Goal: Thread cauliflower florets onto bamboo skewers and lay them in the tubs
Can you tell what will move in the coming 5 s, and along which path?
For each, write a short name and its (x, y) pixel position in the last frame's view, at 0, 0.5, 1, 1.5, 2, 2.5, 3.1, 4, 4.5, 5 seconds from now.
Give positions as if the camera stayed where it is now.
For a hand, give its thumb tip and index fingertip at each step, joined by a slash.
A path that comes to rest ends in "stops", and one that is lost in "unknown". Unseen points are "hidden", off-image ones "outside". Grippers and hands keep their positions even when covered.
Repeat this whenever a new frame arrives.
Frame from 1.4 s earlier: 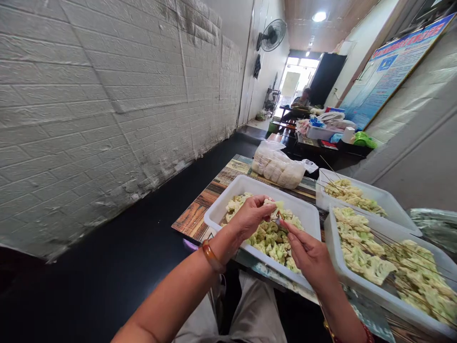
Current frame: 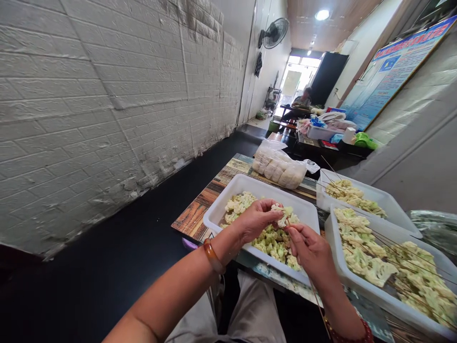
bamboo skewer: (298, 250) (304, 251) (303, 251) (297, 249) (299, 249) (301, 251) (302, 254) (314, 254) (323, 252) (325, 250)
cauliflower floret: (281, 213) (293, 209) (289, 213) (277, 208) (277, 208) (280, 209) (280, 209) (298, 214) (313, 212) (312, 213)
left hand: (288, 215)/(283, 214) (288, 210)/(285, 206) (288, 208)/(289, 200) (287, 208)/(280, 212) (288, 210)/(279, 214) (290, 211)/(281, 214) (290, 209)/(284, 214) (292, 208)/(291, 210) (283, 213)/(280, 215) (275, 233)/(274, 236)
right hand: (290, 229)/(283, 230) (294, 229)/(290, 230) (297, 228)/(287, 228) (289, 231)/(281, 230) (289, 231)/(284, 238) (291, 230)/(286, 238) (292, 229)/(288, 238) (306, 225)/(300, 227) (321, 224)/(313, 225) (321, 224)/(311, 226)

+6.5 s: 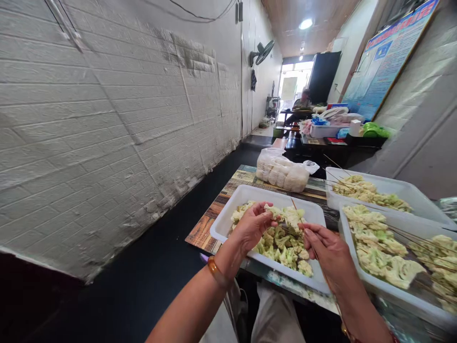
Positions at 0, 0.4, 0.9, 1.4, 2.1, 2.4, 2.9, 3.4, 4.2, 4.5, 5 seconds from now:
bamboo skewer: (311, 248) (310, 249) (312, 254) (311, 250) (309, 249) (309, 249) (309, 249) (305, 249) (304, 248) (303, 248) (300, 247)
cauliflower floret: (293, 217) (292, 221) (295, 221) (297, 216) (290, 225) (289, 225) (290, 225) (288, 225) (287, 224) stops
left hand: (277, 214)/(273, 206) (274, 213)/(270, 211) (273, 211)/(269, 210) (273, 211)/(270, 211) (272, 208)/(267, 212) (272, 209)/(268, 211) (273, 209)/(268, 213) (274, 212)/(267, 215) (270, 214)/(266, 215) stops
right hand: (304, 230)/(299, 226) (299, 232)/(297, 230) (299, 231)/(299, 232) (301, 230)/(300, 232) (294, 242)/(291, 243) (296, 244)/(291, 241) (297, 243)/(290, 239) (295, 242)/(288, 238) (293, 241)/(289, 238) (292, 241)/(288, 237) (288, 239)/(285, 236)

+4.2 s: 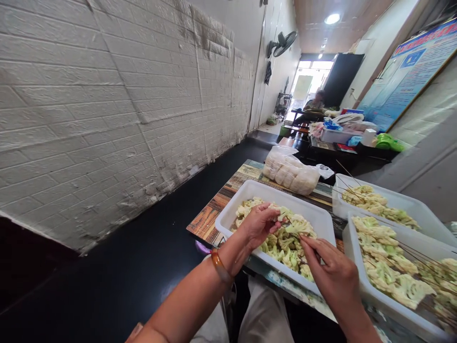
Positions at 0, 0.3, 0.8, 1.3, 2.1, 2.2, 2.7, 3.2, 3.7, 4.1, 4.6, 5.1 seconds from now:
bamboo skewer: (316, 253) (315, 254) (312, 252) (307, 245) (303, 258) (301, 257) (303, 259) (301, 254) (332, 264) (347, 274) (362, 263) (345, 265)
cauliflower floret: (298, 227) (298, 228) (295, 225) (293, 221) (291, 221) (290, 220) (296, 220) (299, 221) (314, 225) (328, 229) (361, 221) (339, 221)
cauliflower floret: (279, 213) (280, 216) (279, 216) (279, 215) (282, 214) (281, 215) (289, 215) (294, 216) (312, 215) (338, 217) (367, 213) (349, 212)
left hand: (283, 214)/(278, 214) (281, 214)/(277, 215) (280, 215)/(275, 214) (285, 216)/(280, 218) (281, 206)/(278, 209) (280, 204)/(280, 208) (290, 207)/(284, 209) (295, 211)/(290, 215) (275, 193)/(283, 202) (284, 196)/(286, 202) (305, 215)/(306, 218) (292, 213)/(294, 217)
right hand: (305, 245)/(300, 241) (303, 245)/(298, 240) (300, 242)/(296, 239) (298, 237)/(292, 236) (290, 241)/(285, 241) (288, 240)/(282, 242) (294, 236)/(290, 248) (295, 232)/(289, 242) (325, 237)/(313, 243) (337, 240)/(326, 245) (366, 232)/(357, 238) (342, 232)/(333, 235)

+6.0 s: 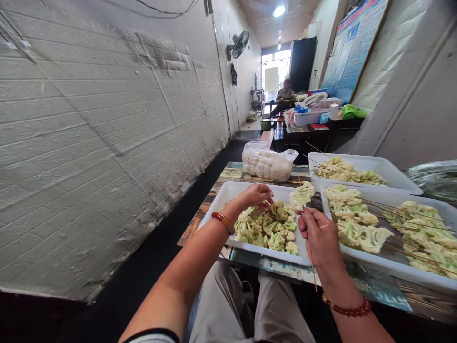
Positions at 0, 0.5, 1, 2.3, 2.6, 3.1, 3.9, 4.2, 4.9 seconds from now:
bamboo skewer: (308, 238) (308, 237) (307, 236) (289, 232) (282, 237) (279, 240) stops
cauliflower floret: (298, 200) (298, 200) (298, 199) (276, 216) (269, 221) (265, 227) stops
cauliflower floret: (305, 191) (305, 190) (304, 190) (271, 206) (266, 210) (264, 215) stops
small cauliflower floret: hidden hidden hidden (250, 205) (246, 204) (244, 204) (241, 206) (243, 207) (251, 214)
left hand: (270, 199)/(273, 198) (273, 198)/(275, 197) (274, 205)/(276, 204) (256, 205)/(260, 206) (249, 205)/(249, 205) (245, 203)/(248, 200) (246, 208)/(245, 205) (248, 210)/(246, 209) (246, 203)/(253, 209)
right hand: (302, 209)/(297, 213) (302, 209)/(298, 213) (301, 209)/(296, 213) (279, 224)/(276, 229) (273, 230)/(271, 232) (270, 235)/(267, 237) (270, 236)/(268, 239) (271, 236)/(270, 242) (269, 233)/(268, 238)

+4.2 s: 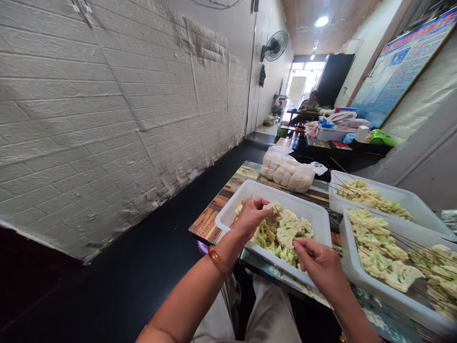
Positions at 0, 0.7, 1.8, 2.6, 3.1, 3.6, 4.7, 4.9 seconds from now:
bamboo skewer: (302, 251) (305, 251) (318, 257) (339, 267) (380, 281) (377, 278) (327, 249) (317, 248)
cauliflower floret: (288, 234) (291, 232) (302, 221) (332, 224) (382, 233) (370, 230) (318, 227) (310, 227)
cauliflower floret: (288, 221) (290, 219) (306, 210) (333, 210) (386, 219) (375, 218) (309, 214) (302, 214)
small cauliflower floret: (271, 208) (277, 216) (293, 210) (321, 208) (364, 213) (355, 213) (297, 216) (291, 217)
left hand: (277, 211)/(273, 210) (277, 204)/(280, 212) (274, 199)/(275, 204) (280, 201)/(279, 205) (299, 214)/(299, 215) (313, 222)/(316, 219) (284, 204)/(279, 200) (283, 203)/(280, 201)
right hand: (295, 244)/(290, 248) (296, 240)/(289, 244) (308, 233)/(302, 229) (330, 235)/(322, 236) (375, 242)/(370, 242) (366, 240)/(359, 242) (319, 239)/(312, 240) (314, 240)/(308, 243)

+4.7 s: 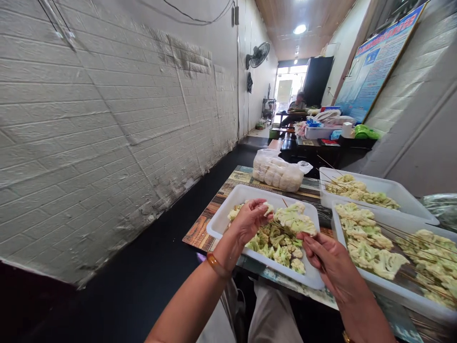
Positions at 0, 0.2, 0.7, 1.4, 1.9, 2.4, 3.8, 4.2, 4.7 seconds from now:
bamboo skewer: (311, 246) (302, 246) (290, 247) (289, 248) (290, 250) (290, 249) (294, 246) (282, 249) (285, 247)
cauliflower floret: (302, 226) (295, 227) (284, 232) (286, 233) (287, 235) (286, 234) (287, 227) (277, 228) (283, 224)
cauliflower floret: (293, 213) (286, 215) (277, 221) (279, 222) (279, 223) (279, 222) (280, 217) (271, 217) (278, 215)
small cauliflower floret: (283, 216) (277, 219) (269, 224) (270, 224) (271, 225) (271, 224) (273, 219) (265, 216) (271, 212)
pale cauliflower floret: (268, 208) (266, 208) (260, 206) (258, 207) (261, 208) (262, 208) (266, 209) (258, 204) (264, 200)
left hand: (270, 206)/(266, 203) (268, 206)/(267, 204) (262, 205)/(258, 202) (261, 206)/(255, 203) (266, 208)/(258, 206) (266, 210)/(263, 203) (260, 202)/(273, 213) (265, 207)/(266, 208) (266, 208)/(268, 211)
right hand: (303, 237)/(299, 239) (297, 239)/(294, 243) (285, 242)/(286, 250) (286, 242)/(285, 246) (286, 244)/(286, 248) (285, 243)/(291, 256) (290, 236)/(288, 242) (279, 240)/(276, 243) (280, 238)/(276, 242)

